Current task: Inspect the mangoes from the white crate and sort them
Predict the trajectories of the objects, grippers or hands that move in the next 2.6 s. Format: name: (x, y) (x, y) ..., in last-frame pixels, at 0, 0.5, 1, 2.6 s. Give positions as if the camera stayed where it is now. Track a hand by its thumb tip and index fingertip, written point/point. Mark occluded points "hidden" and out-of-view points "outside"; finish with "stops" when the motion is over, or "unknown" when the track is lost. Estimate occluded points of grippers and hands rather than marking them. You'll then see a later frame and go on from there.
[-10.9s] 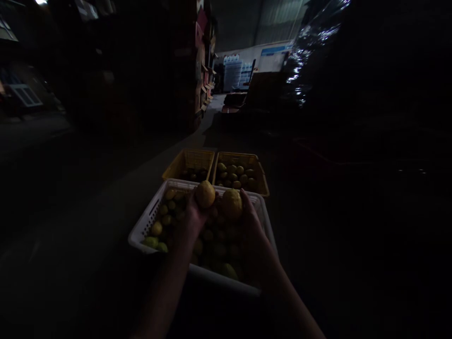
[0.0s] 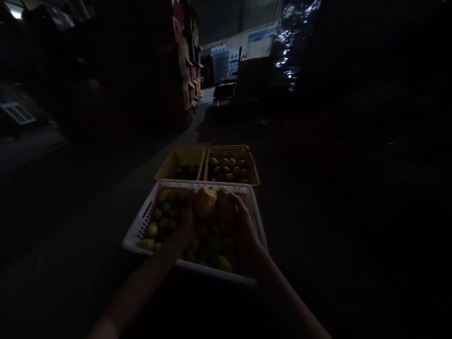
orange-yellow mango: hidden (214, 195) (198, 190) (215, 188)

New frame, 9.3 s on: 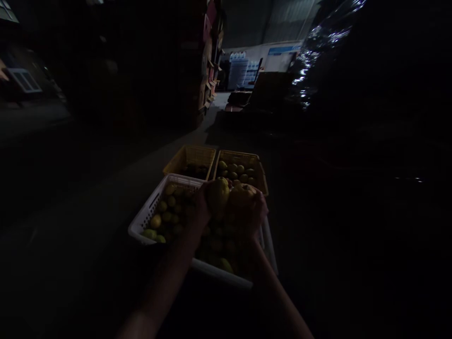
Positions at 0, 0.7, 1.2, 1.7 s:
green mango: (218, 194) (217, 193) (210, 184) (219, 188)
left hand: (213, 180)/(223, 179) (212, 179)/(220, 179) (203, 178)/(212, 170) (212, 180)/(219, 172)

